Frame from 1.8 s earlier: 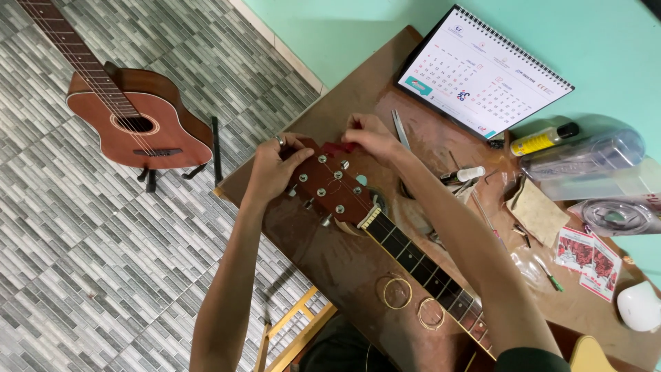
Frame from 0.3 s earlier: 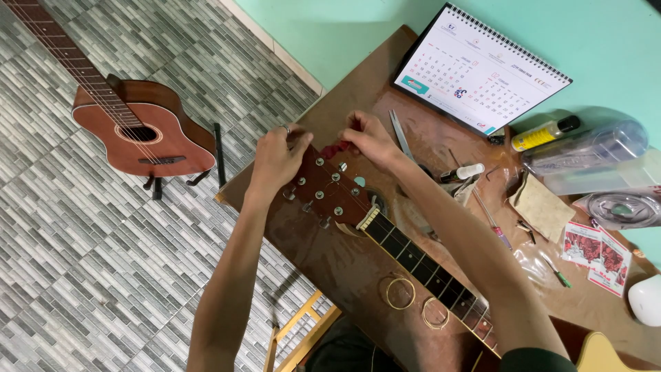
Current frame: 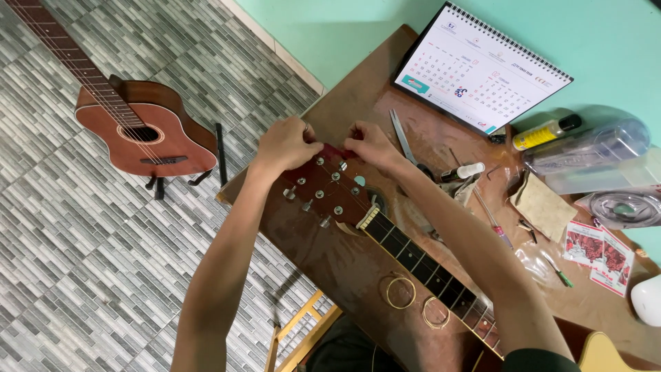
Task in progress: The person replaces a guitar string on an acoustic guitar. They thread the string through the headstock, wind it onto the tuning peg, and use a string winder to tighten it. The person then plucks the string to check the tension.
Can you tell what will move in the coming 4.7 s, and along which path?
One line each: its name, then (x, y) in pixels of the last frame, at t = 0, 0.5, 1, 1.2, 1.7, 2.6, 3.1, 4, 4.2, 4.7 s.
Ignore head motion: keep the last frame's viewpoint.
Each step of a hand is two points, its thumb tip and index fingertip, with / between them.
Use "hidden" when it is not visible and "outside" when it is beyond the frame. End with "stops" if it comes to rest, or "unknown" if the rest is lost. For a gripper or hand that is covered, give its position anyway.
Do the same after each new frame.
red string winder: (342, 149) (337, 146) (330, 138) (340, 146) (326, 143) (328, 144) stops
left hand: (320, 145)/(316, 146) (315, 156)/(323, 138) (322, 168)/(321, 169) (322, 168)/(318, 172) (357, 207)/(360, 199) (413, 282)/(411, 249) stops
right hand: (346, 147)/(347, 144) (330, 144)/(335, 142) (319, 124)/(327, 121) (336, 139)/(344, 136) (315, 129)/(322, 126) (322, 135)/(326, 131) (334, 132)/(339, 127) (321, 134)/(324, 130) (319, 128)/(323, 124) (325, 126)/(332, 122)

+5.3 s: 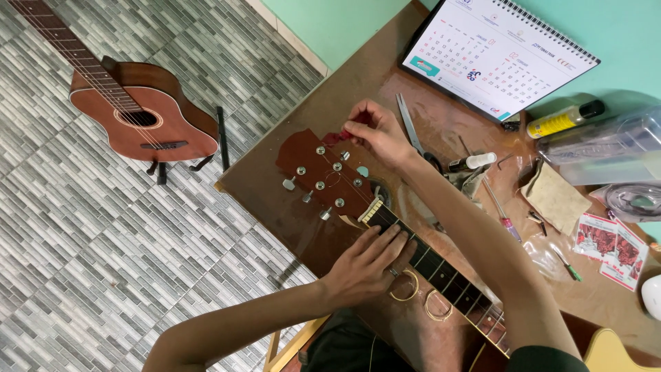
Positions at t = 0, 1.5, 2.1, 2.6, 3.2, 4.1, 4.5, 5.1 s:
red string winder: (343, 134) (330, 130) (340, 133) (340, 140) (328, 128) (341, 137) (335, 140) (332, 130)
right hand: (345, 125)/(351, 122) (323, 119)/(327, 114) (342, 124)/(348, 120) (344, 136)/(349, 133) (323, 116)/(328, 110) (346, 132)/(351, 126) (336, 134)/(342, 131) (333, 118)/(341, 112)

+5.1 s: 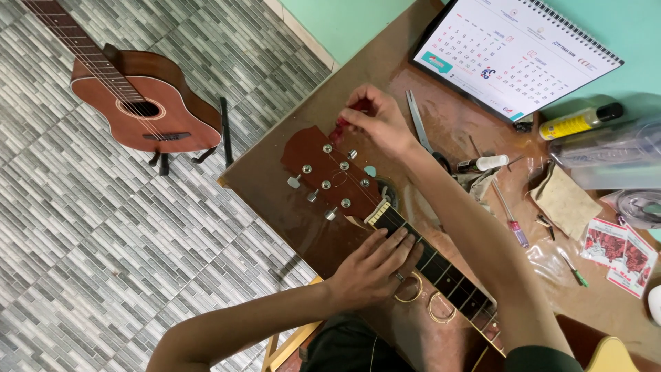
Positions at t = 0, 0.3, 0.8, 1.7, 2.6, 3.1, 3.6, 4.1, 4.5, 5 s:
red string winder: (340, 127) (349, 138) (343, 137) (336, 124) (347, 135) (343, 136) (337, 127) (337, 124) (348, 136) (352, 135)
left hand: (417, 279)/(423, 247) (416, 278)/(423, 248) (416, 280)/(423, 249) (415, 278)/(422, 247) (417, 283)/(423, 248) (422, 283)/(422, 248) (420, 266)/(419, 252) (421, 272)/(423, 253) (423, 276)/(424, 256) (325, 169)/(327, 159)
right hand: (342, 114)/(349, 109) (357, 133)/(363, 130) (344, 134)/(350, 131) (334, 110)/(342, 104) (351, 128)/(359, 122) (344, 134)/(350, 131) (328, 119)/(333, 113) (330, 111)/(337, 105) (354, 132)/(360, 127) (352, 130)/(359, 125)

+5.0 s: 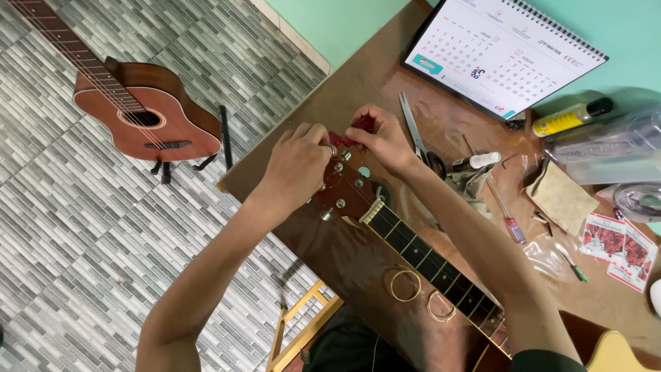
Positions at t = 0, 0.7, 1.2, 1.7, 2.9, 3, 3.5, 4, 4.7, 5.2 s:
red string winder: (345, 136) (356, 128) (344, 136) (340, 138) (330, 125) (331, 125) (332, 125) (332, 123) (331, 127) (358, 121)
left hand: (320, 171)/(322, 160) (333, 158)/(328, 155) (313, 164)/(316, 164) (318, 152)/(318, 149) (317, 153)/(323, 150) (318, 155)/(323, 152) (321, 159)/(315, 158) (323, 159)/(322, 158) (316, 151)/(323, 142) (295, 154)/(293, 155)
right hand: (345, 131)/(351, 126) (346, 130)/(350, 124) (345, 130)/(351, 124) (345, 138)/(348, 133) (318, 113)/(324, 105) (320, 113)/(326, 105) (322, 113)/(327, 105) (321, 113)/(325, 106) (321, 114)/(326, 110) (344, 118)/(358, 112)

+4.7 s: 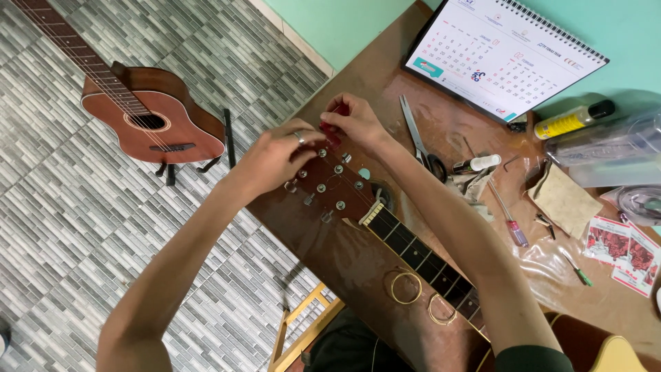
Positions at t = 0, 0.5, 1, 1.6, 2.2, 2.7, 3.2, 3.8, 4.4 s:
red string winder: (332, 129) (358, 123) (376, 147) (371, 147) stops
thin guitar string: (347, 183) (346, 181) (348, 180) (348, 180) (335, 165) (333, 162) (350, 177) (347, 179) (340, 175)
left hand: (315, 152)/(322, 143) (295, 155)/(292, 156) (272, 169)/(272, 167) (268, 174)/(268, 171) (271, 177)/(269, 176) (270, 176)/(268, 175) (269, 172)/(268, 172) (267, 177)/(267, 174) (318, 162)/(315, 152)
right hand: (321, 116)/(326, 112) (344, 120)/(358, 114) (358, 145)/(372, 136) (361, 149)/(358, 143) (330, 162)/(329, 152) (330, 159)/(329, 157) (355, 172)/(355, 171) (434, 267)/(435, 259) (347, 175)/(351, 168)

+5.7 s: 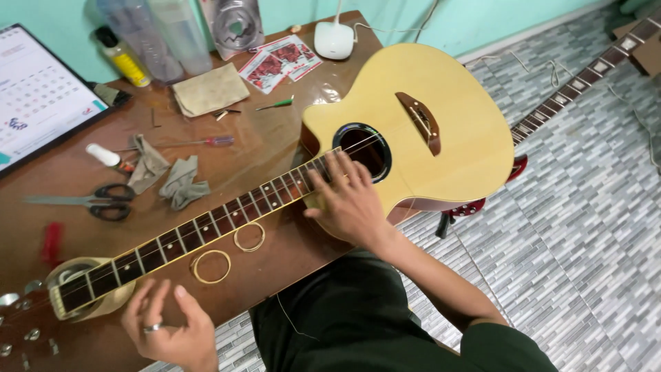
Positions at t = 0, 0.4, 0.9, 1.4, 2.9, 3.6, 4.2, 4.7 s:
thin bronze guitar string: (287, 317) (282, 292) (275, 262) (198, 293) (280, 303) (312, 292) stops
left hand: (175, 284)/(166, 282) (322, 249)/(321, 232) (233, 305)/(242, 300) outside (240, 322)/(245, 327) (290, 326)/(294, 321) (294, 326)/(296, 326) (294, 324)/(298, 329)
right hand: (305, 213)/(312, 171) (409, 182)/(399, 173) (291, 333)/(282, 324) (301, 224)/(297, 217) outside/(370, 341) (298, 327)/(292, 315) (298, 322)/(295, 318) (300, 323)/(298, 318)

